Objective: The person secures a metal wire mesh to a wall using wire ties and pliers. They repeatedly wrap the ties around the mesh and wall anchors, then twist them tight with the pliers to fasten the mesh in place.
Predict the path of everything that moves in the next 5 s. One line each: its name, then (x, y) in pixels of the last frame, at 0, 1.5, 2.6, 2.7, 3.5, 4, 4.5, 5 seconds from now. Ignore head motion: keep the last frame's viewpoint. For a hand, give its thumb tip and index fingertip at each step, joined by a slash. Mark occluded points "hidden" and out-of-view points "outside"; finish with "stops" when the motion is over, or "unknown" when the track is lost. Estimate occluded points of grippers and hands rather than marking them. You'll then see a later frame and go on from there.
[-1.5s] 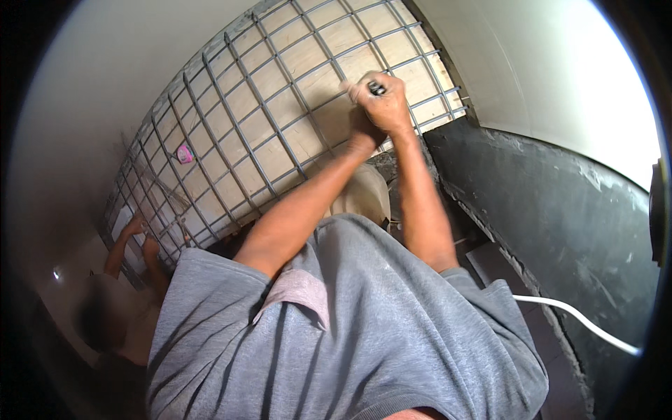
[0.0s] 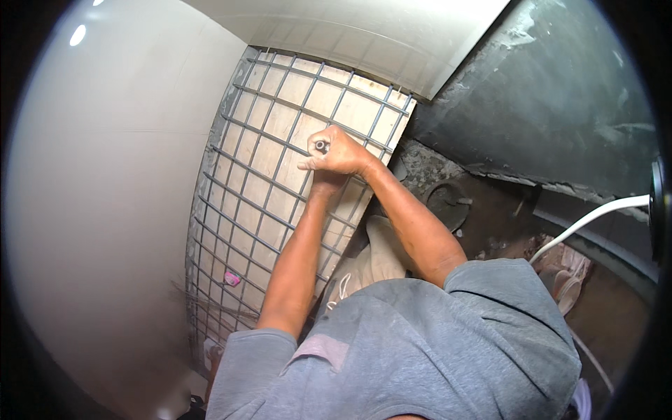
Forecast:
black-handled pincer pliers: (321, 148) (366, 148) (351, 168) (354, 163) (350, 153) (318, 142) (398, 247) (422, 236)
left hand: (345, 153)/(336, 138) (345, 154)/(341, 145) (365, 166)/(341, 150) (368, 165)/(344, 148) (364, 156)/(346, 147) (344, 158)/(340, 161) (406, 219)/(412, 214) (328, 279)/(315, 268)
right hand: (304, 170)/(321, 159) (309, 124)/(336, 119) (318, 144)/(321, 140) (325, 133)/(326, 130) (337, 128)/(345, 100) (307, 128)/(312, 117) (439, 249)/(440, 220) (433, 240)/(431, 220)

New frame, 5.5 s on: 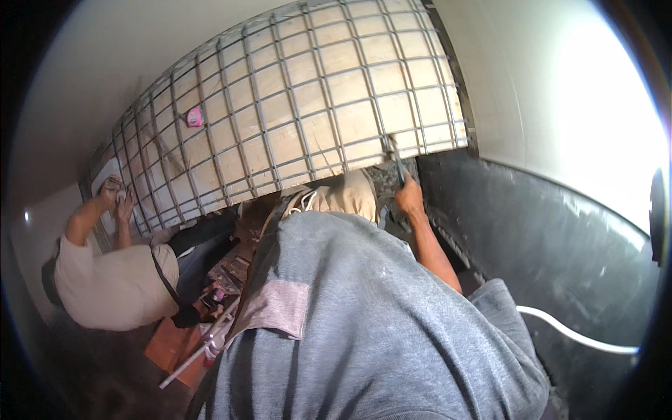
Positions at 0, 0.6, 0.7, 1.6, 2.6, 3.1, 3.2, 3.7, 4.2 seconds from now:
black-handled pincer pliers: (398, 164) (336, 76) (344, 79) (338, 87) stops
bundle of thin tie wires: (164, 149) (164, 149) (164, 149) (102, 152) (96, 231) (106, 214) (106, 213) (114, 181) (100, 142)
left hand: (260, 255)/(260, 255) (257, 252)/(256, 245) (242, 235)/(236, 229) (144, 119)/(152, 121) (108, 141)/(114, 138) (114, 132)/(118, 127) (113, 133)/(117, 128) (118, 124)/(116, 125) (108, 113)/(106, 118)
right hand: (403, 188)/(404, 168) (347, 101)/(356, 89) (354, 103)/(362, 94) (365, 228)/(366, 221) (190, 197)/(208, 159) (191, 205)/(188, 205) (187, 207)/(183, 210) (209, 210)/(216, 209) (404, 261)/(410, 258)

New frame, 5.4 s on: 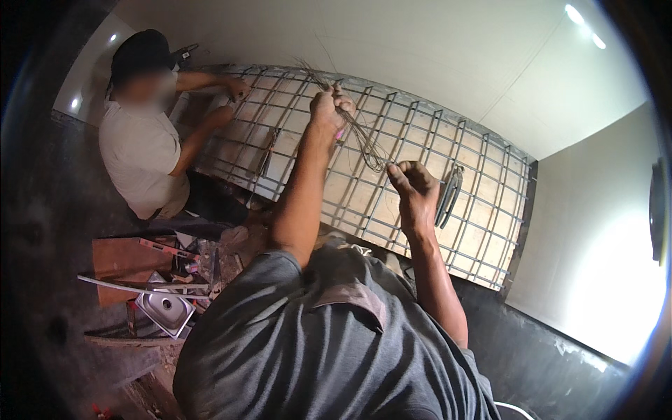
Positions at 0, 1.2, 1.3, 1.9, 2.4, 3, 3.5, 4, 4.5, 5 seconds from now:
bundle of thin tie wires: (344, 113) (301, 114) stops
thin tie wire piece: (391, 160) (438, 167) (424, 175) (410, 198) (421, 213) (466, 200) (454, 263) (394, 281) (412, 241) (417, 242)
few loose wire strands: hidden hidden hidden (404, 157) (401, 165) (397, 175) (397, 175) (397, 175) (397, 175) hidden
left hand: (328, 85)/(334, 89) (418, 140)/(441, 169) (420, 150)/(428, 164) (405, 174)/(408, 176) (392, 163)/(391, 174) (392, 235)/(379, 247) (363, 229)/(356, 237) (370, 181)/(373, 190) (415, 213)/(418, 224) (415, 216)/(423, 234)
right hand: (391, 169)/(393, 175) (394, 204)/(396, 193) (393, 206)/(393, 198) (405, 214)/(406, 211) (418, 211)/(420, 208) (463, 200)/(459, 193) (481, 269)/(483, 261) (437, 311)/(443, 302) (410, 255)/(419, 245) (409, 245)/(410, 243)

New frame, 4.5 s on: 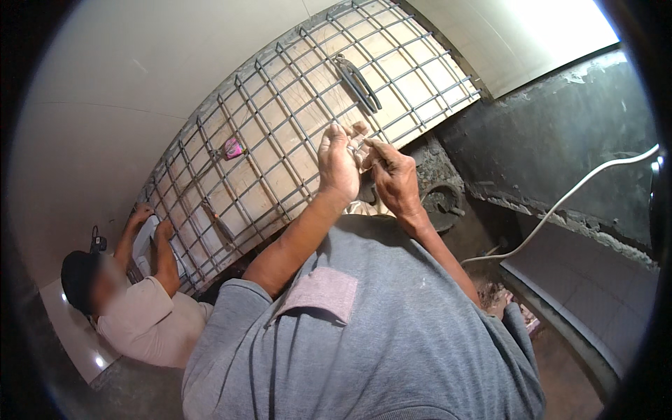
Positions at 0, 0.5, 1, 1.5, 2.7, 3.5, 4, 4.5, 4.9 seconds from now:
thin tie wire piece: (360, 145) (364, 140) (350, 166) (317, 178) (410, 127) (443, 122) (436, 111) stops
left hand: (335, 125)/(348, 129) (336, 127)/(361, 129) (333, 166)/(351, 173) (279, 134)/(289, 136) (407, 99)/(409, 102) (439, 101)/(441, 101) (437, 97)/(435, 99) (431, 105)/(430, 104) (431, 109)/(433, 107)
right hand: (372, 156)/(369, 141) (360, 150)/(361, 149) (354, 178)/(343, 184) (339, 204)/(333, 191) (412, 154)/(404, 142) (438, 142)/(436, 138) (432, 122)/(429, 124) (432, 117)/(429, 118) (437, 114)/(432, 118)

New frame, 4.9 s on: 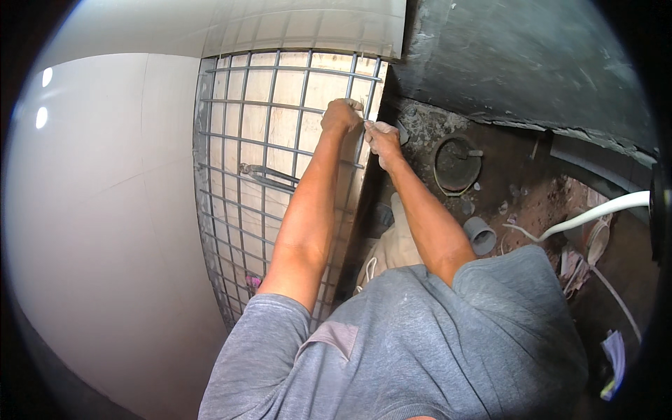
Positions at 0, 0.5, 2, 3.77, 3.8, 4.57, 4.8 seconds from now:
black-handled pincer pliers: (270, 176) (270, 176) (263, 178) (381, 106) (382, 107) (381, 110) (397, 113)
thin tie wire piece: (362, 118) (367, 132) (388, 121) (386, 113) (387, 113) (375, 113) hidden
left hand: (357, 118)/(359, 111) (361, 122)/(367, 118) (370, 124)/(373, 120) (373, 115)/(371, 111) (373, 115)/(371, 111) (371, 116)/(369, 110) (364, 126)/(361, 108)
right hand: (366, 123)/(365, 131) (374, 142)/(370, 145) (285, 182)/(274, 157) (407, 93)/(403, 83) (407, 93)/(404, 84) (412, 108)/(422, 106) (426, 113)/(435, 113)

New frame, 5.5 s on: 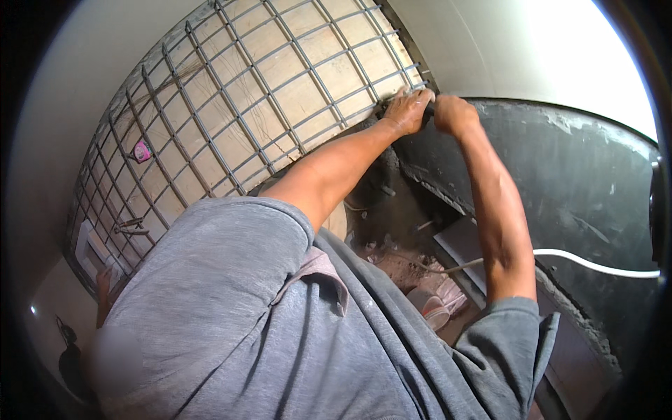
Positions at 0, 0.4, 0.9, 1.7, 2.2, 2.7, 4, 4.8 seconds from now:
black-handled pincer pliers: (426, 109) (412, 136) (397, 105) (386, 101) (388, 102) (391, 103) hidden (430, 148)
left hand: (420, 116)/(427, 99) (419, 135)/(431, 126) (433, 113)/(437, 97) (422, 108)/(428, 100) (419, 108)/(426, 97) (420, 119)/(429, 107) (421, 119)/(428, 111) (420, 161)/(441, 128)
right hand: (441, 109)/(441, 112) (419, 157)/(423, 149) (442, 116)/(441, 112) (432, 98)/(440, 106) (443, 107)/(445, 103) (438, 121)/(441, 124) (436, 113)/(441, 117) (433, 169)/(444, 164)

